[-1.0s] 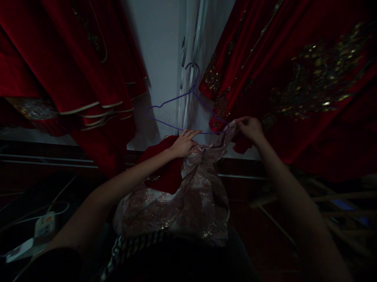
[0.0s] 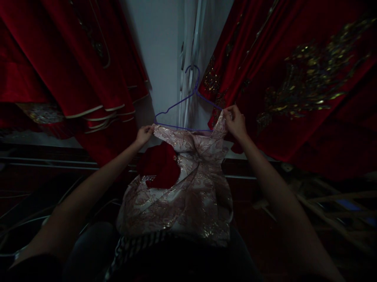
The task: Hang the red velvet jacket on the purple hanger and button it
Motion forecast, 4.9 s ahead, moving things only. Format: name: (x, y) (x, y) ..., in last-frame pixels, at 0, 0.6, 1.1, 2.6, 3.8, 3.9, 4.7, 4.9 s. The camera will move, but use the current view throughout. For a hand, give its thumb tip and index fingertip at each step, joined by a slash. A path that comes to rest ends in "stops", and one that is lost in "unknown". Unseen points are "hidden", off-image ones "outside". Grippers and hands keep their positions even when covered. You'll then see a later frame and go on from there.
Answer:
red velvet jacket: (160, 165) (160, 165) (160, 165) (160, 165) (146, 135) (158, 134) (158, 131) (152, 133)
left hand: (154, 126)/(155, 130) (153, 124)/(154, 126) (155, 121)/(156, 124) (161, 120)/(155, 116) (156, 96)/(154, 99) (174, 94)/(171, 96) (168, 106)/(167, 109) (168, 113)/(164, 110)
right hand: (225, 110)/(224, 112) (226, 109)/(225, 110) (227, 109)/(225, 110) (220, 111)/(220, 115) (221, 113)/(223, 117) (222, 113)/(224, 117) (188, 125)/(186, 129) (187, 128)/(184, 131)

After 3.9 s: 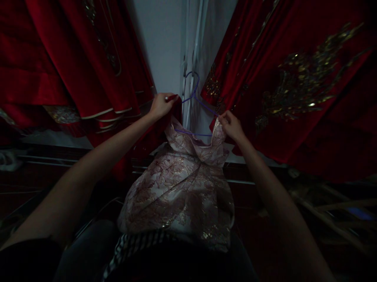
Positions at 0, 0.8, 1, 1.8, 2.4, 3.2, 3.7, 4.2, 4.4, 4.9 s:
red velvet jacket: (158, 129) (158, 135) (157, 136) (157, 138) (159, 138) (191, 123) (191, 123) (191, 122) (193, 124) (192, 125)
left hand: (176, 98)/(173, 100) (170, 109)/(169, 112) (170, 116)/(167, 113) (170, 118)/(168, 116) (170, 119)/(169, 115) (169, 123)/(171, 119) (171, 125)/(173, 122) (172, 127)/(174, 124) stops
right hand: (220, 116)/(223, 120) (189, 127)/(187, 131) (188, 130)/(185, 133) (185, 131)/(186, 137) unknown

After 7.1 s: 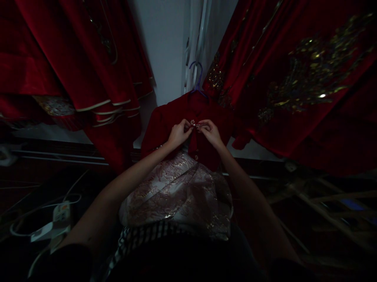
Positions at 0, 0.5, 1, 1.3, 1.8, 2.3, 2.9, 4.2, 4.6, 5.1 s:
left hand: (191, 129)/(191, 125) (190, 128)/(193, 125) (196, 130)/(195, 128) (196, 130)/(196, 127) (195, 130)/(196, 129) (196, 130)/(198, 130) (196, 129)/(197, 129) (177, 139)/(173, 134) (178, 138)/(175, 133) (178, 136)/(177, 134)
right hand: (199, 128)/(200, 123) (199, 128)/(199, 124) (198, 127)/(199, 123) (198, 127)/(200, 124) (197, 128)/(200, 124) (198, 128)/(201, 123) (192, 152)/(198, 143) (182, 139)/(181, 136) stops

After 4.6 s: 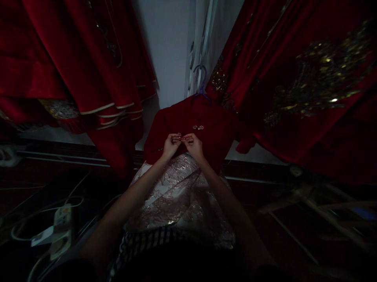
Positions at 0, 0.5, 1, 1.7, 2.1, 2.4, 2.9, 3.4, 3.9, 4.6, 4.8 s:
left hand: (181, 141)/(178, 137) (181, 140)/(180, 137) (182, 141)/(181, 138) (183, 140)/(181, 138) (182, 141)/(182, 140) (175, 148)/(176, 145) (175, 158)/(173, 154) (175, 159)/(172, 148) (176, 162)/(175, 157) (180, 162)/(180, 159) (181, 164)/(179, 159)
right hand: (184, 140)/(185, 138) (185, 141)/(184, 139) (185, 142)/(185, 140) (186, 140)/(186, 138) (186, 138)/(185, 137) (188, 149)/(186, 146) (195, 157)/(195, 153) (193, 166)/(195, 162) (195, 168)/(196, 164) (184, 159)/(185, 158) (185, 161)/(184, 158)

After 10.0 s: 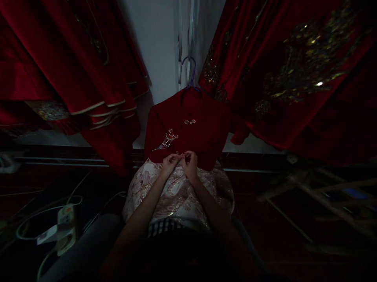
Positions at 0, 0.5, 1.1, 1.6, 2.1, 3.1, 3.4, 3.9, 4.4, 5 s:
red velvet jacket: (187, 128) (188, 128) (188, 129) (188, 129) (188, 130) (189, 118) (191, 110) (182, 122) (171, 166) (167, 168)
pink brocade dress: (177, 193) (177, 193) (177, 193) (177, 193) (177, 193) (177, 193) (177, 193) (177, 193) (189, 188) (194, 185)
left hand: (181, 159)/(180, 159) (174, 135)/(174, 133) (174, 135)/(173, 135) (191, 124)/(190, 121) (191, 125)/(191, 122) (167, 113)/(161, 99) (150, 103)/(149, 101) unknown
right hand: (184, 156)/(185, 155) (184, 156)/(186, 153) (184, 156)/(186, 154) (184, 156)/(185, 154) (184, 156)/(185, 155) (192, 111)/(204, 112) (224, 101)/(223, 105) (226, 102)/(229, 114) (230, 100)/(230, 112) (229, 106)/(227, 107)

